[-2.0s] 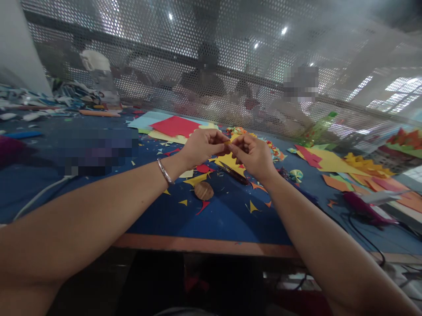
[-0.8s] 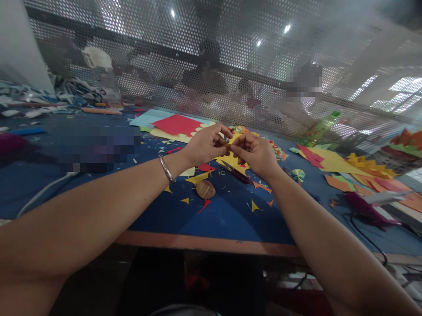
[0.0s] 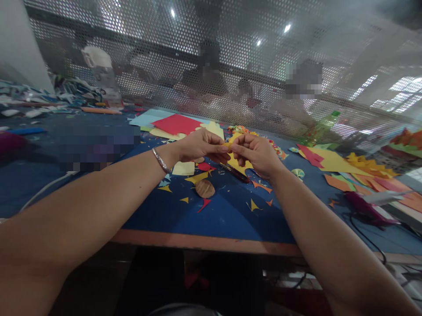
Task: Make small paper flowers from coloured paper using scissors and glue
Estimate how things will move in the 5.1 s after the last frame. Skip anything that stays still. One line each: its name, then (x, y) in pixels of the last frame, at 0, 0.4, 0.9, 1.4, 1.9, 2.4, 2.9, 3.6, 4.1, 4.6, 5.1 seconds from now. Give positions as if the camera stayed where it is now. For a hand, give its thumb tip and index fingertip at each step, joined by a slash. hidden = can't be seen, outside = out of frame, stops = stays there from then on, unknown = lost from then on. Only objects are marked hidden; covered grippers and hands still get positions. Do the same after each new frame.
small folded yellow paper piece: (228, 146) (229, 146) (230, 146) (222, 165) (221, 178) stops
small folded red paper piece: (205, 167) (205, 167) (205, 167) (205, 167) (207, 167) (210, 159) (220, 149) (228, 142) (228, 142) (226, 142) (226, 145)
left hand: (233, 151)/(229, 155) (230, 151)/(225, 155) (232, 147)/(228, 148) (212, 155)/(209, 156) (205, 169)/(207, 166) (208, 159)/(214, 160) (224, 149)/(223, 149) (232, 151)/(234, 145) (231, 148)/(233, 140) (228, 149)/(230, 135) (228, 152)/(233, 138)
right hand: (230, 145)/(234, 149) (230, 147)/(233, 151) (229, 149)/(232, 151) (225, 166)/(229, 168) (226, 178)/(231, 182) (225, 169)/(226, 169) (227, 156)/(225, 154) (230, 148)/(232, 147) (229, 146)/(234, 145) (231, 145)/(235, 146) (228, 147)/(232, 149)

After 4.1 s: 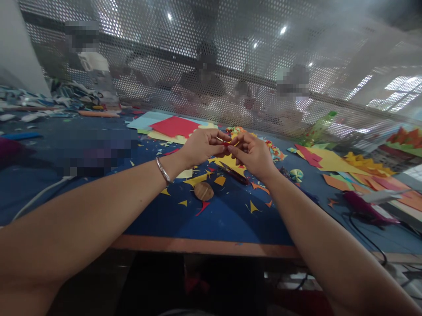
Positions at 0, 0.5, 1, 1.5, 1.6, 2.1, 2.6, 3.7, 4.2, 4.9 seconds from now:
small folded red paper piece: (226, 144) (224, 144) (224, 147) (224, 147) (224, 148) (225, 148) (224, 150) stops
left hand: (229, 150)/(231, 142) (226, 151)/(228, 136) (226, 154)/(231, 139) (227, 154)/(224, 146) (227, 154)/(224, 146) (227, 153)/(221, 147) (225, 157)/(229, 147) (224, 155)/(224, 150) (225, 154)/(226, 151) (225, 157)/(225, 156)
right hand: (227, 148)/(232, 147) (229, 147)/(233, 148) (226, 149)/(230, 151) (225, 150)/(230, 152) stops

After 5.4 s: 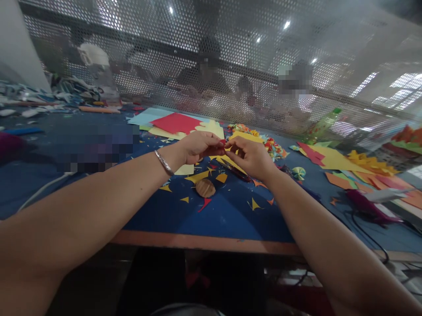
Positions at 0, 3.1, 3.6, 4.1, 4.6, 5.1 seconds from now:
small folded red paper piece: (224, 143) (227, 156) (225, 157) (227, 154) (228, 152) (231, 150)
left hand: (223, 144)/(221, 143) (228, 157)/(228, 157) (229, 156)/(227, 156) (231, 151)/(227, 152) (230, 152)/(228, 151) (236, 152)/(231, 151)

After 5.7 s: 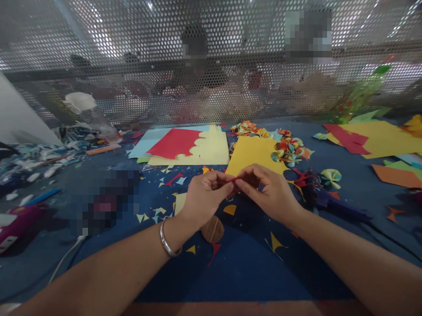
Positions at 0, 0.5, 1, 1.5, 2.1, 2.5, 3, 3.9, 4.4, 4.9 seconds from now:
small folded red paper piece: (235, 180) (232, 179) (235, 180) (235, 179) (236, 178) (235, 180) (234, 182) (222, 172) (225, 180) (223, 178)
left hand: (237, 184)/(234, 181) (233, 185)/(232, 180) (236, 180)/(234, 183) (239, 183)/(234, 186) (237, 180)/(232, 189) (238, 182)/(233, 187) (237, 184)/(232, 186) (226, 174)/(224, 169) (225, 173)/(226, 171) (223, 176)/(223, 167)
right hand: (238, 182)/(240, 182) (238, 181)/(236, 183) (238, 180)/(239, 184) (238, 178)/(241, 183) (239, 179)/(243, 187) (238, 181)/(240, 187) (238, 182)/(240, 187) (243, 195)/(245, 193) (236, 200)/(238, 199) (236, 203)/(238, 206)

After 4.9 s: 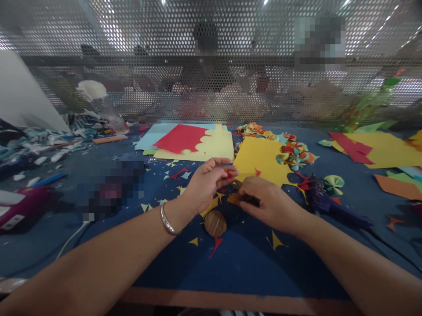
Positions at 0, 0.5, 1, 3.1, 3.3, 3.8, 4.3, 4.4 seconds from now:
small folded yellow paper piece: (233, 199) (233, 183) (235, 179) hidden hidden hidden (237, 178) (237, 178)
small folded red paper piece: (229, 175) hidden hidden hidden hidden hidden (238, 184) (238, 185)
left hand: (229, 173)/(229, 164) (238, 175)/(236, 169) (232, 182)/(235, 168) (238, 172)/(240, 167) (239, 169)/(240, 163) (249, 184)/(237, 172) (240, 182)/(230, 170) (239, 182)/(230, 170)
right hand: (240, 201)/(242, 203) (242, 191)/(240, 193) (244, 181)/(239, 180) (243, 196)/(242, 196) (238, 197)/(241, 197) (247, 188)/(248, 192) (246, 184)/(246, 185) (246, 184)/(246, 184)

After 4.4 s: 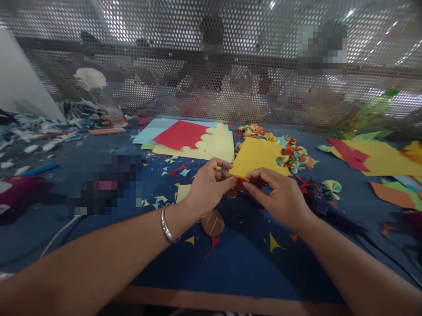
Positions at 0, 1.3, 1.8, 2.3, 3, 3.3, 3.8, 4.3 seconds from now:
small folded red paper piece: (238, 184) (239, 184) (241, 185) (239, 184) (237, 174) (234, 169) (235, 173) (238, 178)
dark blue hot glue gun: (331, 213) (331, 213) (331, 213) (331, 213) (331, 213) (331, 213) (335, 209) (345, 208)
left hand: (240, 182)/(231, 169) (243, 183)/(235, 175) (244, 179)/(235, 175) (240, 185)/(233, 173) (239, 175)/(239, 172) (236, 170)/(234, 166) (238, 174)/(235, 171) (238, 178)/(236, 177)
right hand: (246, 184)/(246, 184) (246, 184)/(247, 187) (247, 182)/(249, 186) (249, 183)/(250, 188) (271, 182)/(269, 182) (332, 212)/(326, 198) (334, 216)/(334, 203) (340, 206)/(349, 220)

